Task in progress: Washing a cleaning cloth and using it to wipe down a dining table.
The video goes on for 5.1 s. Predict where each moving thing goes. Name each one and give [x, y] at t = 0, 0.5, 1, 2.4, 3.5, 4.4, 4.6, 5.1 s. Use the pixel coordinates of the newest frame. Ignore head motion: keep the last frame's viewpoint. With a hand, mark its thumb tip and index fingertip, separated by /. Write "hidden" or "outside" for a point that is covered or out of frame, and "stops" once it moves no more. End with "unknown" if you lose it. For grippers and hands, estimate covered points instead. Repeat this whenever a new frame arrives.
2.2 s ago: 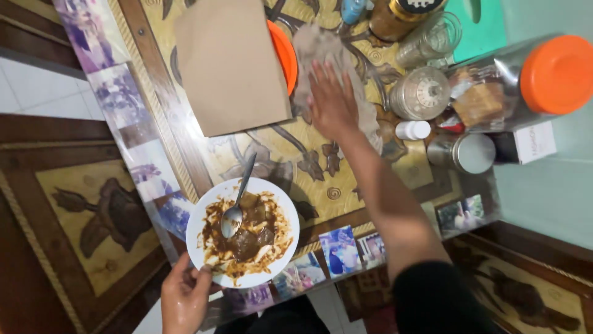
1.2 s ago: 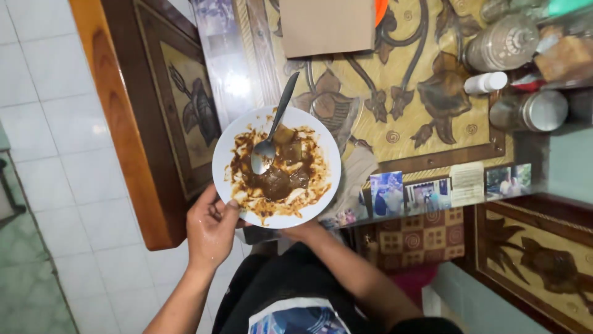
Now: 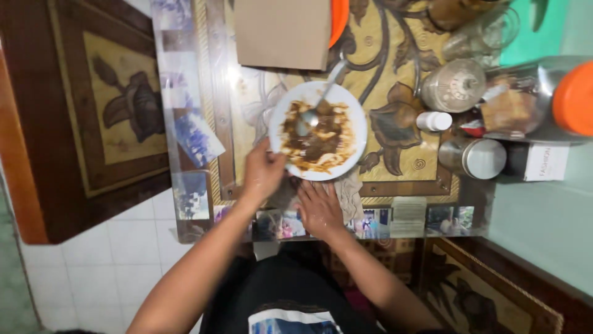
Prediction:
beige cleaning cloth: [332, 193] [320, 186] [256, 114] [205, 188] [192, 241] [284, 168] [193, 181] [322, 213]
white bowl with food scraps and spoon: [318, 131] [373, 85] [368, 82] stops
left hand: [283, 154]/[284, 141] [342, 102]/[344, 96] [221, 226]/[224, 224] [176, 302]/[169, 293] [146, 326]/[145, 326] outside outside [169, 324]/[167, 324]
right hand: [295, 204]/[298, 191] [295, 207]/[293, 182] [229, 131]/[224, 94] [228, 239]/[200, 209] [210, 247]/[185, 242] [267, 188]/[281, 157] [191, 212]/[181, 182] [322, 227]/[314, 198]

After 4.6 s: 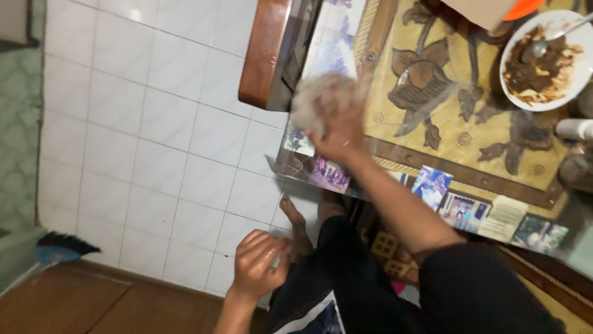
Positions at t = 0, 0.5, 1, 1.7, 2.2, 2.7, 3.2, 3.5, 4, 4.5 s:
beige cleaning cloth: [324, 102] [434, 179] [365, 91] [357, 60] outside outside outside outside outside outside
brown paper sheet: [482, 11] [482, 11] [482, 11] [482, 11] [482, 11] [482, 11] outside outside outside outside
left hand: [286, 243]/[287, 243] [323, 227]/[324, 225] [300, 192]/[304, 186] [82, 7]/[81, 3] outside outside outside outside unknown
right hand: [308, 135]/[315, 99] [426, 193]/[435, 160] [347, 102]/[350, 65] [314, 87]/[340, 50] outside outside outside outside outside outside

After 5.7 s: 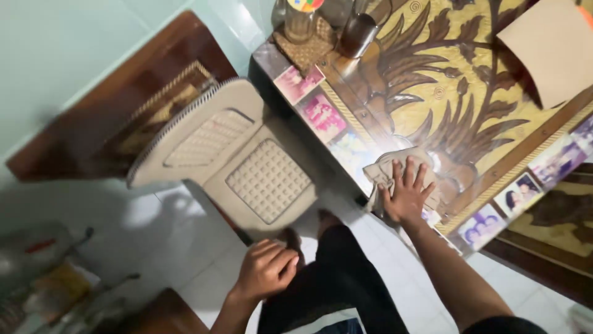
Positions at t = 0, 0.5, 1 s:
beige cleaning cloth: [400, 179] [341, 98] [413, 6]
left hand: [296, 258]/[292, 260] [323, 178]/[323, 174] [334, 163]/[333, 159]
right hand: [377, 186]/[393, 160] [330, 112]/[331, 79] [396, 23]/outside

